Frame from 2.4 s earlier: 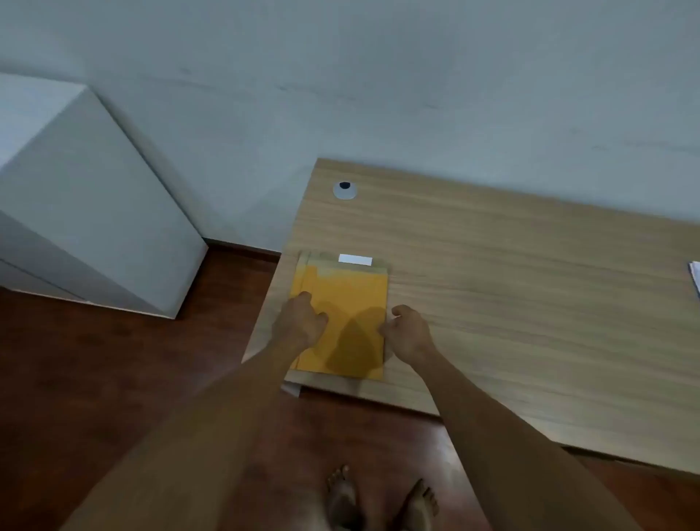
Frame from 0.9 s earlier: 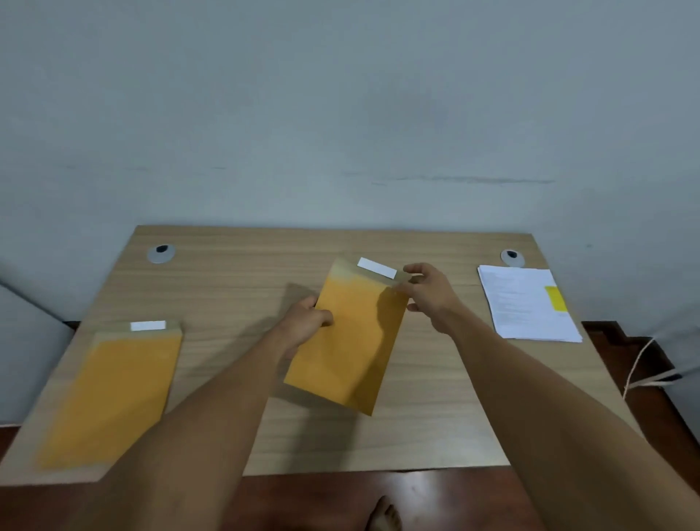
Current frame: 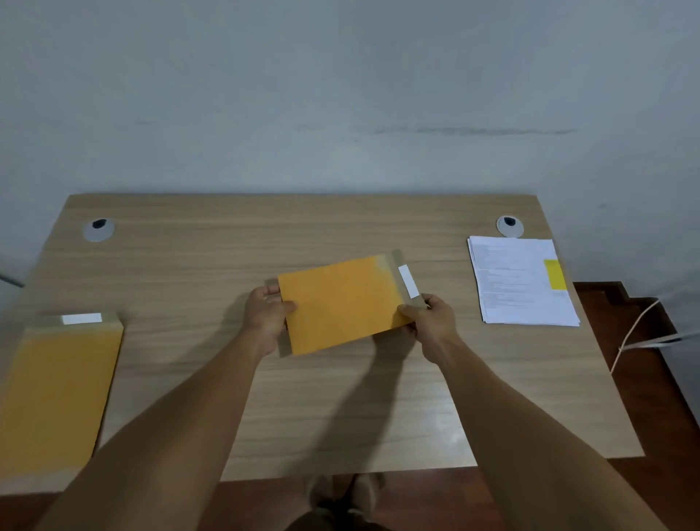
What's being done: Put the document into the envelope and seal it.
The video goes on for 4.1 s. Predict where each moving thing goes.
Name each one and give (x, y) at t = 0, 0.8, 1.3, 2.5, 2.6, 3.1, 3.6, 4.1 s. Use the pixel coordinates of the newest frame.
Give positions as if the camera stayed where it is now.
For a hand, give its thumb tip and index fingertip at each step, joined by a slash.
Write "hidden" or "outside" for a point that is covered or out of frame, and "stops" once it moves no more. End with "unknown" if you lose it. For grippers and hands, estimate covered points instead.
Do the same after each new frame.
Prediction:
yellow envelope: (346, 303) (335, 313) (325, 312) stops
white document with dense text: (511, 280) (511, 280) (511, 280) (497, 282) (497, 283) (487, 279) (481, 265) (441, 270)
white adhesive backing strip: (409, 281) (395, 306) (392, 312) stops
left hand: (296, 303)/(284, 290) (291, 300)/(276, 285) (412, 285)/(406, 275) (485, 297)/(482, 281) (486, 297)/(483, 281) (490, 306)/(479, 277) (498, 272)/(499, 261) (449, 274)/(452, 264)
right hand: (401, 308)/(407, 301) (399, 318)/(405, 320) (496, 314)/(493, 312) (532, 280)/(540, 282) (526, 278)/(529, 282) (519, 276)/(507, 272) (518, 263)/(510, 256) (488, 237)/(479, 225)

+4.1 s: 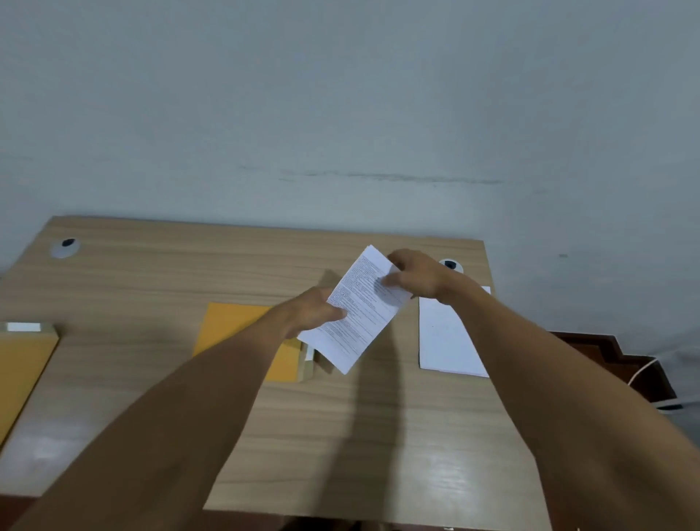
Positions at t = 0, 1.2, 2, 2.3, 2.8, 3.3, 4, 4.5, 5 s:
yellow envelope: (246, 334) (252, 335) (254, 335) (264, 332) (266, 329) (276, 323) (283, 336) (292, 351) (304, 354)
white document with dense text: (358, 309) (355, 339) (336, 327) (330, 324) (332, 321) (322, 309) hidden hidden hidden
white adhesive backing strip: (310, 353) hidden hidden hidden hidden hidden hidden (334, 305) (309, 292)
left hand: (346, 313)/(355, 304) (301, 358)/(264, 320) (301, 349)/(293, 353) (307, 339)/(297, 346) (307, 339)/(298, 344) (316, 327)/(309, 333) (270, 322)/(265, 313) (279, 315)/(283, 315) (275, 334)/(269, 335)
right hand: (385, 280)/(385, 267) (388, 334)/(386, 332) (363, 329)/(354, 325) (341, 325)/(340, 323) (354, 325)/(352, 325) (325, 323)/(325, 326) (322, 339)/(317, 338) (327, 314)/(333, 307) (320, 340)/(327, 318)

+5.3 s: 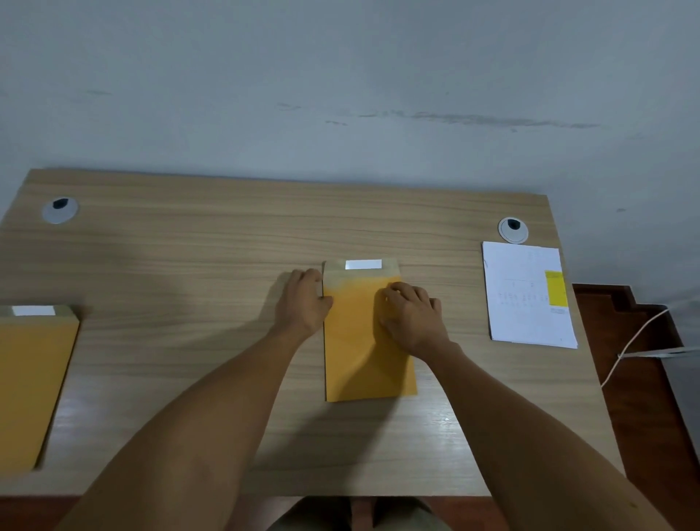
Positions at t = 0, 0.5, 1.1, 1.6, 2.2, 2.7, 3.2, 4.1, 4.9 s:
white adhesive backing strip: (363, 264) (363, 264) (360, 263) (418, 277) (432, 285) (443, 291) stops
left hand: (331, 299)/(322, 281) (344, 297)/(334, 266) (344, 298)/(333, 268) (344, 298)/(333, 267) (346, 306)/(334, 262) (347, 307)/(344, 273) (344, 303)/(350, 282) (342, 303)/(340, 288) (346, 311)/(334, 282)
right hand: (384, 318)/(386, 288) (392, 272)/(389, 267) (374, 263)/(371, 270) (433, 273)/(431, 275) (416, 273)/(420, 247) (385, 282)/(379, 271) (379, 289)/(360, 281) (393, 305)/(378, 282) (398, 305)/(394, 278)

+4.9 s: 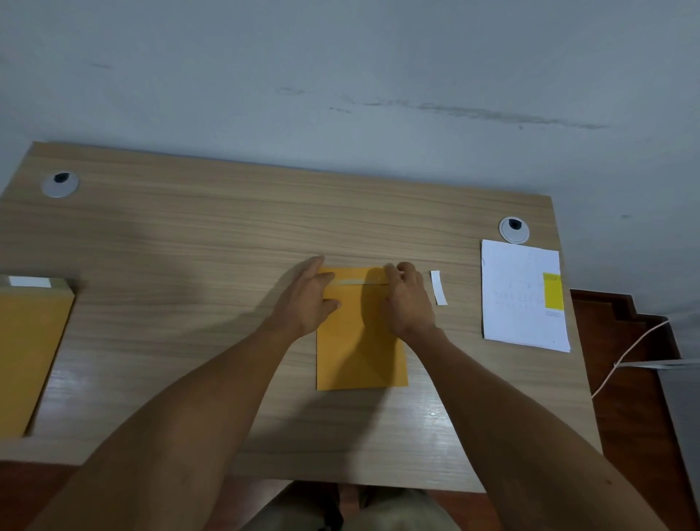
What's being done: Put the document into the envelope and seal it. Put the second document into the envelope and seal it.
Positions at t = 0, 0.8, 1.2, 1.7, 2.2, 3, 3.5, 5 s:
yellow envelope: (360, 327) (341, 330) (300, 354) (200, 373) (148, 375) (143, 355) stops
yellow envelope: (27, 353) (27, 353) (27, 353) (27, 353) (27, 353) (27, 353) (42, 349) (288, 325)
left hand: (339, 301)/(329, 271) (302, 326)/(299, 314) (248, 367)/(252, 346) (124, 393)/(129, 367) (65, 380)/(77, 363) (19, 359)/(27, 345) outside (254, 317)/(260, 305)
right hand: (392, 298)/(389, 271) (383, 332)/(379, 326) (342, 355)/(340, 350) (243, 377)/(234, 372) (170, 384)/(178, 364) (116, 362)/(129, 345) (28, 361)/(48, 343) (335, 312)/(333, 312)

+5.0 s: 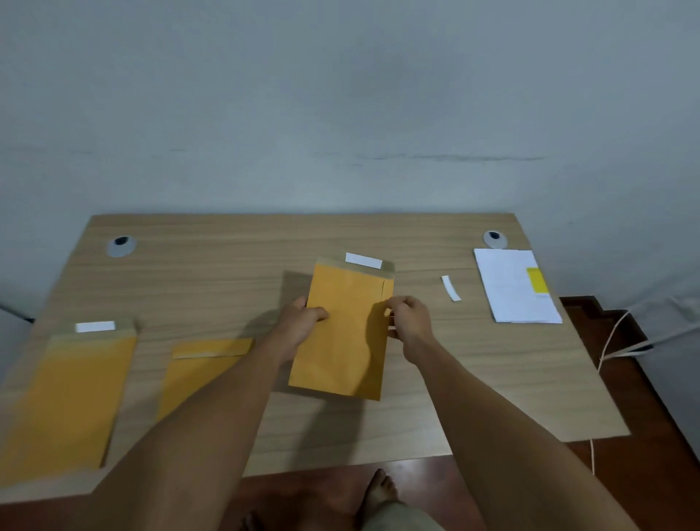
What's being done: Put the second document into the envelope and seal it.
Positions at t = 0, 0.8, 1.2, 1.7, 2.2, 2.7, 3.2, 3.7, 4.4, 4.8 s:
yellow envelope: (345, 328) (372, 336) (367, 334) (354, 334) stops
white document with faint print: (511, 286) (511, 286) (511, 286) (511, 286) (511, 286) (510, 285) (508, 284) (505, 275) (456, 273) (426, 294)
left hand: (329, 314)/(329, 307) (363, 309)/(365, 300) (366, 308)/(365, 290) (426, 301)/(419, 285) (496, 301)/(484, 286) (494, 308)/(487, 282) (493, 306)/(489, 289) (501, 295)/(482, 274) (457, 274)/(453, 269) (424, 291)/(421, 285)
right hand: (389, 303)/(386, 305) (436, 336)/(440, 339) (429, 338)/(435, 346) (481, 318)/(477, 322) (549, 301)/(539, 295) (550, 289)/(541, 284) (528, 282)/(531, 285) (531, 280)/(524, 276) (490, 251)/(489, 248) (468, 267)/(465, 270)

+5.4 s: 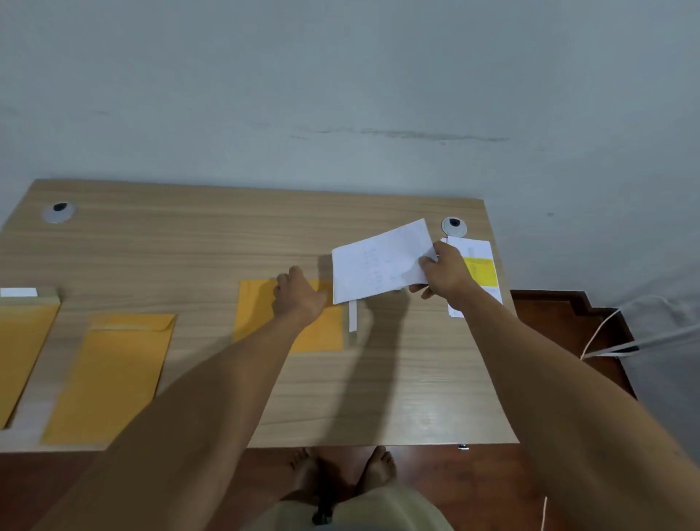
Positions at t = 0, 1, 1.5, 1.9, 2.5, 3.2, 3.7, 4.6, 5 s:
yellow envelope: (287, 315) (291, 308) (293, 306) (296, 307) (311, 288) (312, 279) (313, 284) (337, 343) (354, 337)
white document with faint print: (383, 263) (395, 299) (397, 298) (390, 286) (380, 268) (364, 267) (354, 272) hidden hidden
left hand: (325, 291)/(298, 274) (348, 326)/(308, 285) (353, 317)/(312, 291) (348, 316)/(328, 318) (360, 288)/(357, 295) (358, 279)/(354, 286) (358, 284)/(354, 288) (335, 318)/(336, 289) (334, 311)/(319, 293)
right hand: (428, 263)/(420, 259) (438, 287)/(433, 290) (444, 285)/(434, 287) (429, 274)/(421, 277) (394, 269)/(393, 265) (375, 278)/(377, 276) (358, 281)/(359, 281) (371, 282)/(365, 267) (355, 299)/(353, 285)

